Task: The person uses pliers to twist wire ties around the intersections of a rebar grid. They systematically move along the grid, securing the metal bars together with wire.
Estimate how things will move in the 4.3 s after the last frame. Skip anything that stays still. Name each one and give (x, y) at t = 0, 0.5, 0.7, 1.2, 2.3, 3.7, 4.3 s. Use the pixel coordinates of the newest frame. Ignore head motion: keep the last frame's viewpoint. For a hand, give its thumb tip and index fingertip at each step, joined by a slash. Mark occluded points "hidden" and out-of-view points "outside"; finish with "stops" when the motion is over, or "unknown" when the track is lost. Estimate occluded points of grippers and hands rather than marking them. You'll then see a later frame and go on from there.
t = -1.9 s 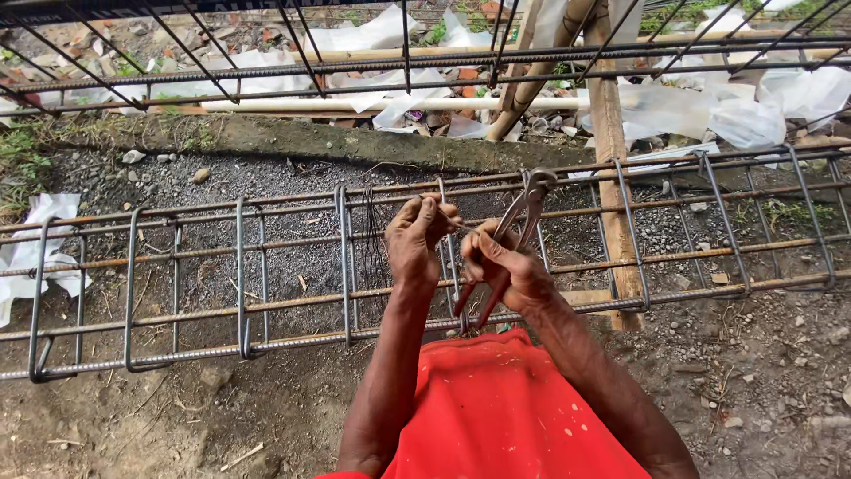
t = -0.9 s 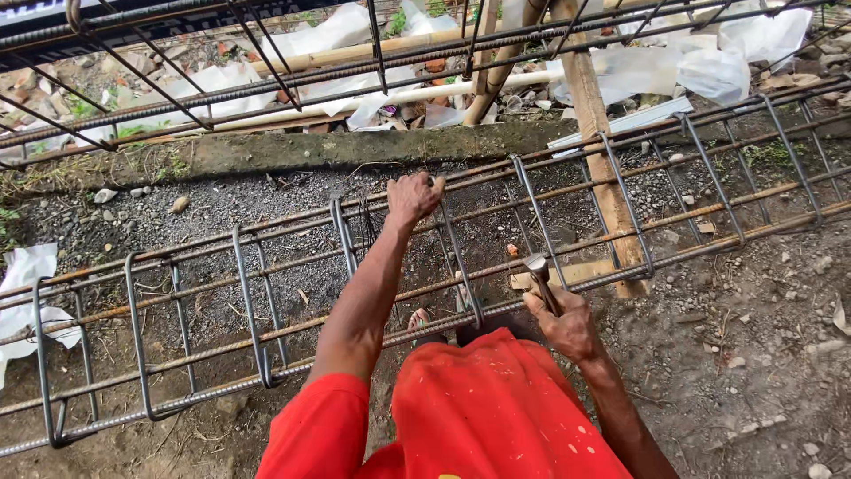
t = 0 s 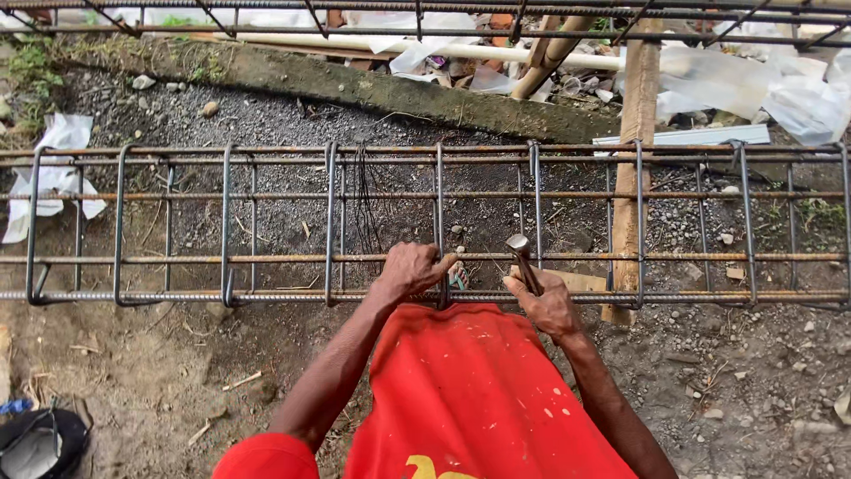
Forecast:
steel pliers with red handles: (529, 273) (542, 285) (529, 283) (527, 291) (525, 325) (423, 191) (395, 164)
left hand: (453, 256)/(427, 269) (449, 253)/(430, 270) (449, 256)/(431, 271) (441, 261)/(425, 259) (451, 289)/(433, 299) (365, 165)/(365, 164) (374, 181)/(376, 181)
right hand: (509, 278)/(509, 287) (513, 289)/(518, 302) (503, 282)/(504, 294) (499, 290)/(495, 300) (501, 316)/(495, 329) (399, 188)/(400, 187) (373, 166)/(379, 164)

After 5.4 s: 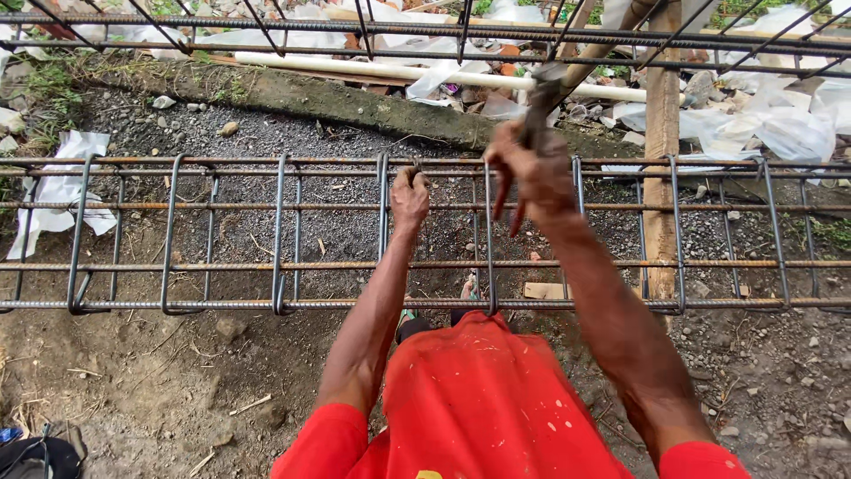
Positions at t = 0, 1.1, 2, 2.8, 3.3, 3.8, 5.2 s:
steel pliers with red handles: (529, 140) (479, 325) (645, 312) (553, 357) (517, 326) (519, 320) (511, 316)
thin black tie wire strand: hidden (408, 291) (541, 283) (510, 314) (500, 306) (498, 304) (494, 296)
left hand: (417, 175)/(421, 176) (327, 119)/(369, 142) (461, 245)/(468, 249) (469, 284)/(476, 286) (511, 296)/(503, 287) (506, 294)/(503, 286) (488, 287)/(486, 276)
right hand: (493, 130)/(494, 139) (428, 311)/(428, 321) (638, 311)/(635, 309) (552, 361)/(544, 353) (502, 323)/(495, 325) (491, 314)/(495, 314) (489, 328)/(487, 316)

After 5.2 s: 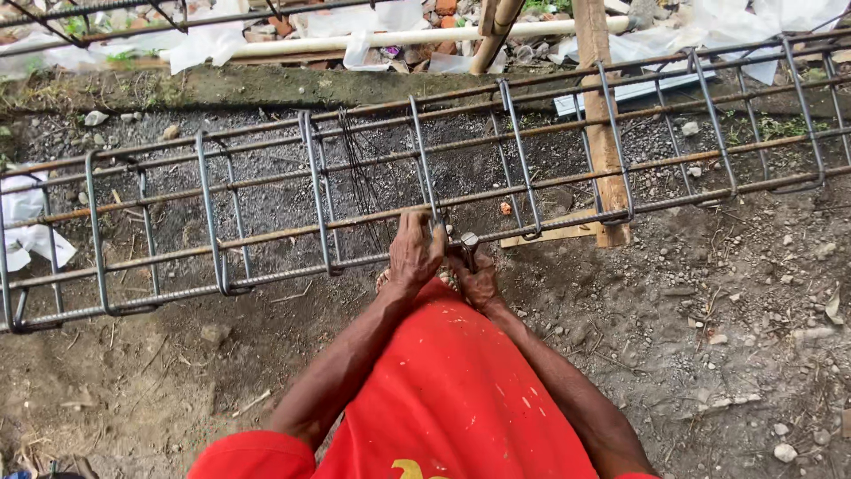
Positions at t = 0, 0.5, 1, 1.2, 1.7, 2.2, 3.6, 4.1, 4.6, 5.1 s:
steel pliers with red handles: (469, 255) (464, 257) (480, 277) (468, 256) (466, 255) (471, 254) (455, 248) stops
thin black tie wire strand: (445, 237) (448, 237) (456, 252) (452, 242) (443, 254) (443, 254) (436, 250) (437, 247) stops
left hand: (433, 226)/(430, 216) (441, 207)/(437, 191) (453, 221)/(455, 221) (446, 209)/(454, 215) (428, 242)/(439, 243) (422, 243)/(434, 244) (430, 257)/(422, 255) (435, 251)/(432, 227) (425, 237)/(424, 217) (424, 231)/(423, 219)
right hand: (450, 272)/(446, 260) (450, 257)/(451, 259) (459, 278)/(458, 275) (456, 260)/(451, 259) (451, 262)/(449, 260) (453, 252)/(452, 254) (443, 241)/(450, 251) (436, 242)/(450, 255) (442, 237)/(448, 255) (447, 247)/(454, 258)

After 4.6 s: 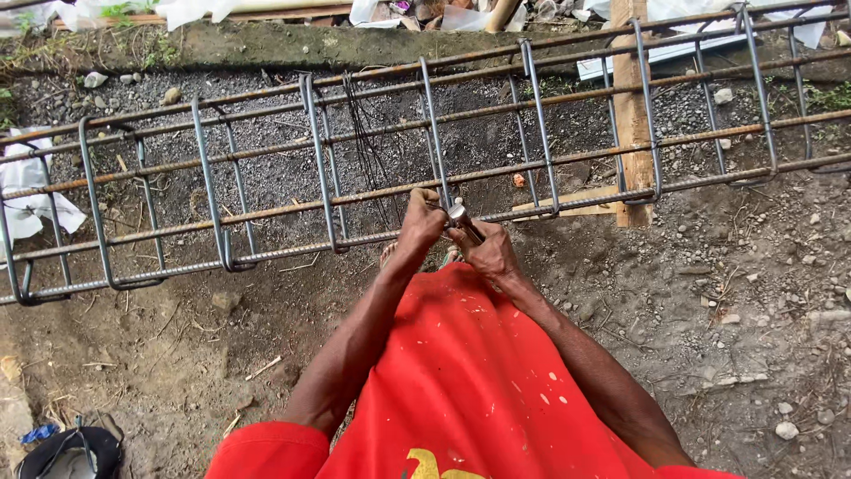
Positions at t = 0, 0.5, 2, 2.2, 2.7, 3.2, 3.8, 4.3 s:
steel pliers with red handles: (471, 229) (472, 229) (471, 220) (466, 225) (475, 223) (484, 237) (482, 245) (478, 252)
thin black tie wire strand: (447, 226) (445, 227) (458, 243) (456, 241) (455, 236) (451, 234) (462, 233) (463, 235)
left hand: (436, 221)/(435, 199) (435, 215)/(434, 202) (469, 253)/(477, 241) (467, 260)/(474, 258) (461, 231)/(448, 240) (452, 229)/(448, 227) (454, 237)/(451, 242) (461, 240)/(458, 249)
right hand: (454, 222)/(459, 242) (458, 232)/(465, 244) (450, 231)/(462, 244) (458, 239)/(470, 248) (468, 236)/(474, 245) (460, 231)/(461, 233) (465, 243)/(466, 260) (460, 251)/(463, 270)

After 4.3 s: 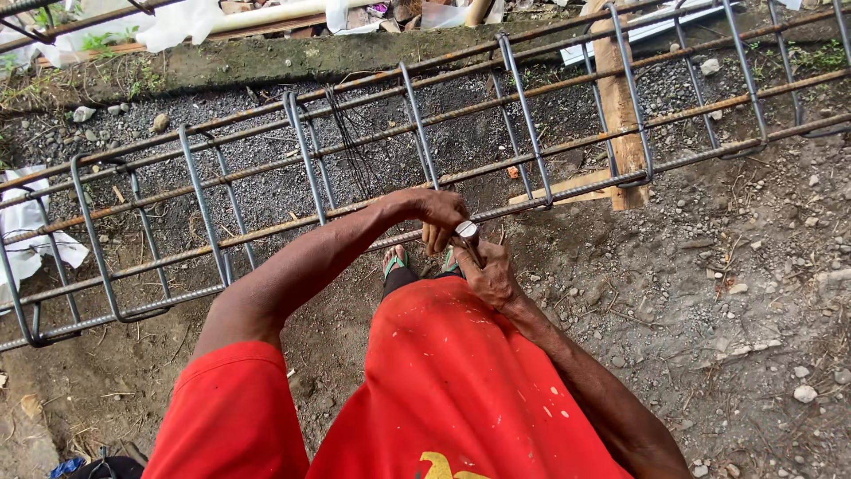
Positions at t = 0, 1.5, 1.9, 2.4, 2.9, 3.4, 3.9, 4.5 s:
steel pliers with red handles: (473, 249) (501, 225) (488, 240) (525, 260) (514, 275) stops
thin black tie wire strand: (456, 234) (464, 233) (458, 244) (507, 302) (501, 298) (496, 287) (494, 285) (462, 240)
left hand: (455, 239)/(453, 248) (450, 255)/(457, 240) (444, 231)/(450, 256) (461, 244)/(465, 244) (456, 241)/(465, 249) (458, 240)/(465, 250) (462, 242)/(470, 255) (489, 262)/(494, 258)
right hand: (455, 250)/(460, 268) (474, 224)/(470, 224) (475, 248)/(478, 259) (505, 269)/(504, 264) (507, 277)/(486, 270) (502, 288)/(474, 265) (500, 282)/(502, 288) (503, 293)/(510, 291)

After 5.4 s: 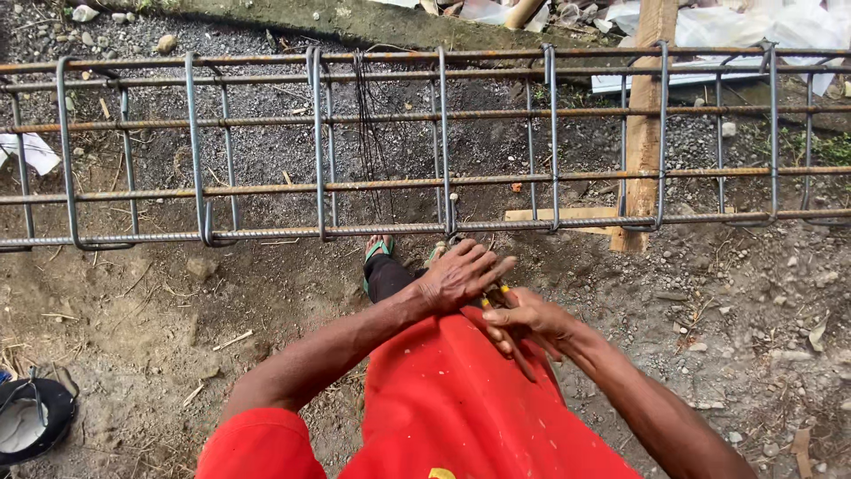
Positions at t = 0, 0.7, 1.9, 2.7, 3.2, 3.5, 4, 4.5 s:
steel pliers with red handles: (503, 299) (510, 293) (501, 302) (500, 311) (498, 305) (498, 311) (492, 307) (531, 264)
left hand: (495, 286)/(507, 261) (501, 282)/(500, 275) (504, 297)/(509, 295) (507, 300)/(510, 295) (500, 310)/(490, 299) (501, 311)/(505, 304) (514, 322)/(499, 307) (525, 281)/(512, 251)
right hand: (479, 313)/(491, 330) (526, 297)/(504, 323) (504, 316)/(492, 328) (501, 312)/(493, 338) (494, 331)/(506, 319) (511, 321)/(487, 338) (477, 340)/(503, 353) (522, 295)/(526, 311)

